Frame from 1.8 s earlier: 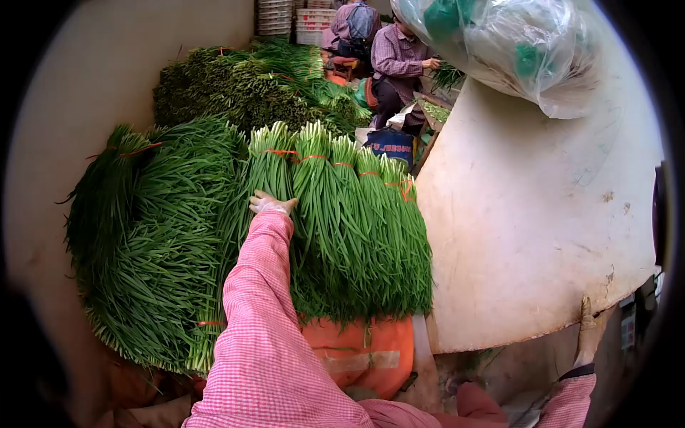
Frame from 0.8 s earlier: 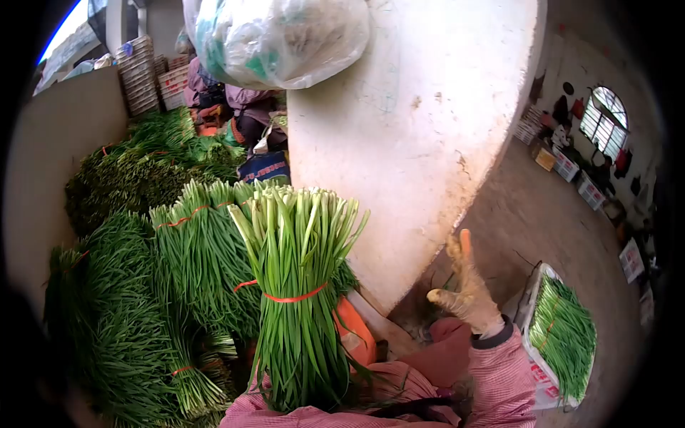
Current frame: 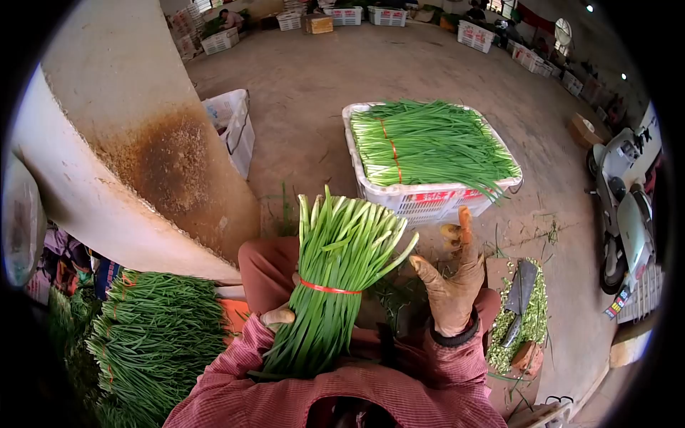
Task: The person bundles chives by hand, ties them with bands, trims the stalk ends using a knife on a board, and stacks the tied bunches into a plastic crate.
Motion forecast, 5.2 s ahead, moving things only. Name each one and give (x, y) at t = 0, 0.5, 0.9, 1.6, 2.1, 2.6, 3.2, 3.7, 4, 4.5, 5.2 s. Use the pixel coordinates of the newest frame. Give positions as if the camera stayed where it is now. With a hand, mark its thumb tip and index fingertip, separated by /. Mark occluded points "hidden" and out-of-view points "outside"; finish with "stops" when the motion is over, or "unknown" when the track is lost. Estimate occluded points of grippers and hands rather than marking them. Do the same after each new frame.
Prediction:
chive bunch tied with red band: (324, 302) (323, 297) (328, 272) (354, 276) (356, 274) (343, 280) (270, 301) (281, 351) (300, 347) (308, 341) (247, 325)
left hand: (298, 312)/(324, 277) (294, 314)/(320, 287) (321, 302)/(321, 249) (350, 281)/(357, 257) (357, 289)/(362, 249) (345, 284)/(354, 258) (268, 316)/(297, 292) (297, 338)/(323, 327) (309, 344)/(338, 325) (311, 344)/(342, 318) (256, 335)/(255, 296)
right hand: (394, 270)/(427, 219) (465, 179)/(454, 173) (397, 260)/(388, 217) (442, 233)/(461, 209) (397, 258)/(401, 242) (398, 271)/(396, 251) (329, 293)/(294, 277) (330, 346)/(299, 333) (353, 345)/(321, 335) (383, 328)/(352, 321) (250, 334)/(235, 326)

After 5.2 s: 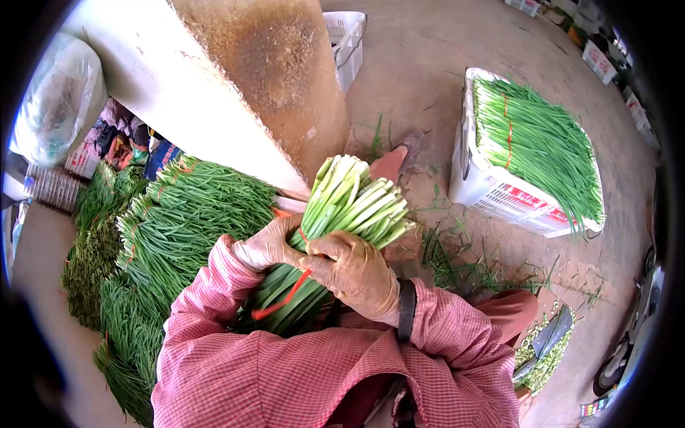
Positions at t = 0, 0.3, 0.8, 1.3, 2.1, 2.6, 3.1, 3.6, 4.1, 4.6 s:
chive bunch tied with red band: (310, 257) (357, 205) (372, 204) (349, 222) (372, 204) (416, 230) (491, 245) (564, 264) (549, 287) (550, 281)
steel cleaver: (550, 336) (550, 336) (550, 336) (550, 336) (550, 336) (550, 336) (550, 336) (548, 358) (544, 368) (541, 361)
left hand: (315, 270)/(328, 224) (348, 250)/(334, 188) (366, 204)/(359, 182) (394, 238)/(380, 193) (379, 230)/(370, 179) (398, 274)/(428, 185) (502, 246)/(525, 201) (562, 336)/(585, 319) (541, 346)/(564, 325) (541, 349)/(560, 326)
right hand: (313, 270)/(300, 256) (346, 203)/(336, 217) (355, 207)/(349, 207) (419, 224)/(422, 190) (421, 281)/(446, 236) (423, 251)/(440, 210) (559, 319)/(575, 320) (527, 377)/(532, 373) (522, 391)/(527, 388) (523, 384)/(525, 382)

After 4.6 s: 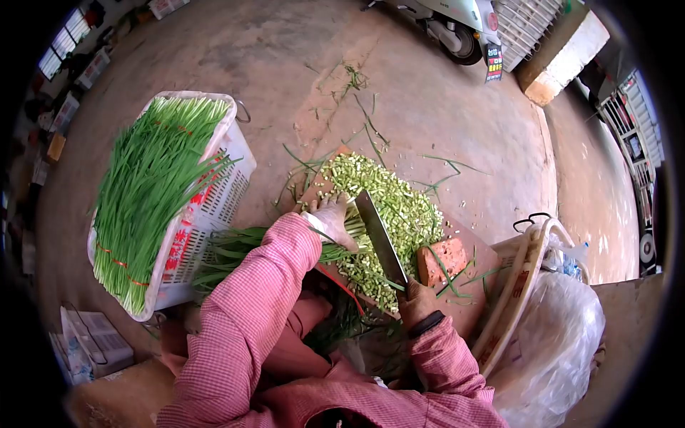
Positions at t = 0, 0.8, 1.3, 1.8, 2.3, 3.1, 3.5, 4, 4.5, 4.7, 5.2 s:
chive bunch tied with red band: (257, 244) (273, 238) (273, 239) (273, 238) (275, 234) (272, 234) (274, 235) (249, 249) outside outside outside
steel cleaver: (380, 240) (380, 230) (380, 229) (372, 228) (370, 231) (378, 204) (366, 221) (360, 218) stops
left hand: (354, 253)/(338, 199) (349, 238)/(334, 204) (348, 238)/(339, 205) (346, 234)/(337, 204) (348, 239)/(338, 206) (347, 243)/(330, 206) (348, 244)/(333, 207) (255, 246)/(226, 199) unknown
right hand: (397, 291)/(398, 281) (399, 279)/(400, 269) (396, 274)/(400, 270) (385, 267)/(393, 269) (380, 269)/(387, 269) (395, 253)/(396, 241) (383, 260)/(387, 258) (338, 283)/(372, 220) outside/(117, 412) outside/(159, 420) outside

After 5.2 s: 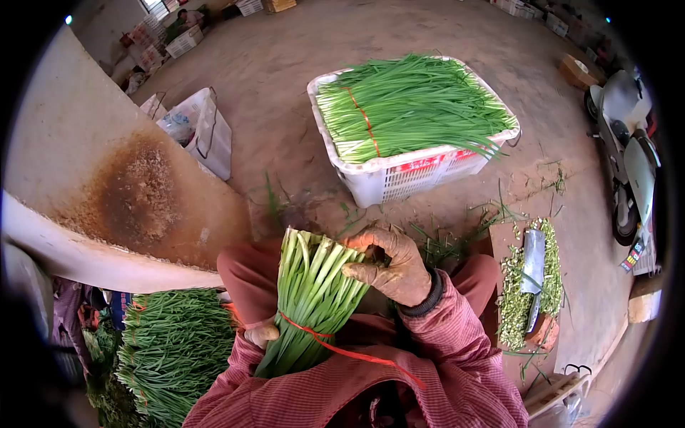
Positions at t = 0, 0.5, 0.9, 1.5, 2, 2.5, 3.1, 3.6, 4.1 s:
chive bunch tied with red band: (303, 326) (298, 328) (296, 334) (306, 330) (306, 331) (305, 332) (279, 315) (211, 229) (288, 189)
left hand: (289, 323)/(315, 298) (281, 346)/(297, 310) (295, 354)/(298, 315) (305, 352)/(302, 314) (309, 354)/(297, 313) (306, 356)/(293, 314) (261, 320)/(277, 290) (189, 211)/(195, 189) (246, 283)/(207, 187)
right hand: (360, 252)/(357, 248) (333, 257)/(334, 241) (321, 261)/(329, 251) (336, 265)/(337, 257) (311, 279)/(313, 267) (334, 231)/(331, 206) (341, 242)/(342, 222) (381, 194)/(388, 162) (325, 209)/(283, 172)

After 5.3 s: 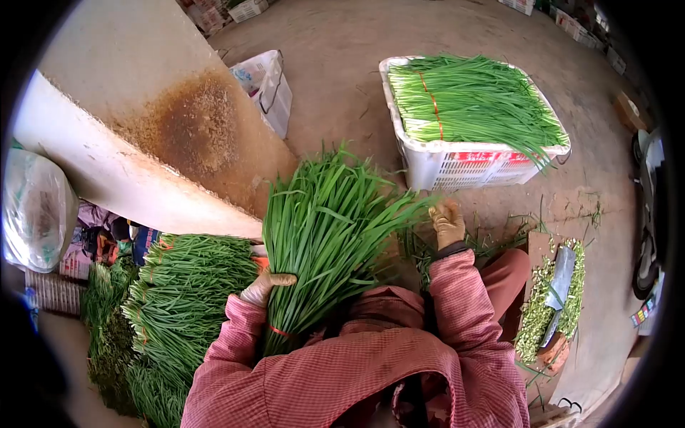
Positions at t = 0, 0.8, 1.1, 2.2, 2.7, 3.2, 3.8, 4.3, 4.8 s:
chive bunch tied with red band: (316, 257) (320, 252) (324, 254) (330, 248) (345, 243) (354, 237) (344, 237) (337, 239) (337, 243)
left hand: (296, 281)/(303, 260) (304, 278)/(307, 262) (304, 280)/(307, 262) (316, 284)/(312, 257) (324, 298)/(321, 263) (325, 298)/(319, 266) (323, 290)/(319, 258) (319, 293)/(317, 264) (314, 288)/(312, 258)
right hand: (424, 212)/(429, 204) (380, 239)/(378, 225) (364, 259)/(361, 247) (397, 240)/(398, 233) (397, 144)/(380, 126) (387, 127)/(390, 128) (404, 113)/(399, 119) (409, 156)/(406, 132) (427, 135)/(428, 126)

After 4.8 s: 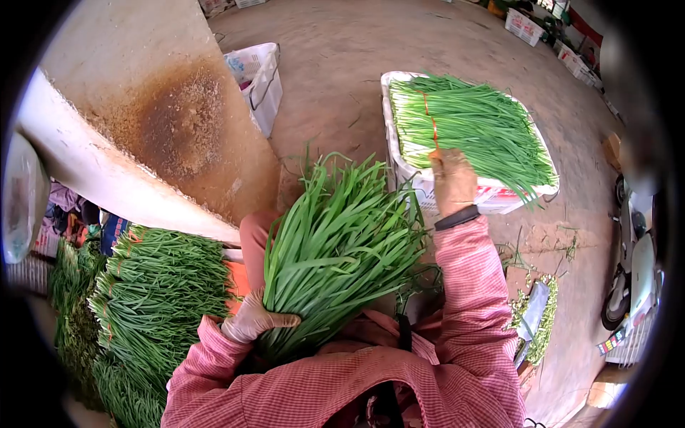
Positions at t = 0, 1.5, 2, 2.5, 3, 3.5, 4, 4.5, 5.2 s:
chive bunch tied with red band: (324, 273) (335, 248) (335, 245) (320, 246) (333, 247) (340, 248) (341, 250) (341, 249) (359, 250)
left hand: (298, 319)/(296, 285) (317, 271)/(316, 247) (309, 263)/(310, 247) (294, 257)/(290, 235) (305, 259)/(298, 232) (314, 259)/(308, 237) (323, 266)/(323, 254) (323, 267)/(325, 255) (343, 284)/(346, 269)
right hand: (432, 169)/(434, 161) (437, 176)/(438, 170) (449, 181)/(458, 180) (459, 217)/(458, 214) (414, 214)/(430, 193) (460, 208)/(466, 194) (397, 237)/(401, 227) (402, 237)/(400, 223) (441, 121)/(443, 104)

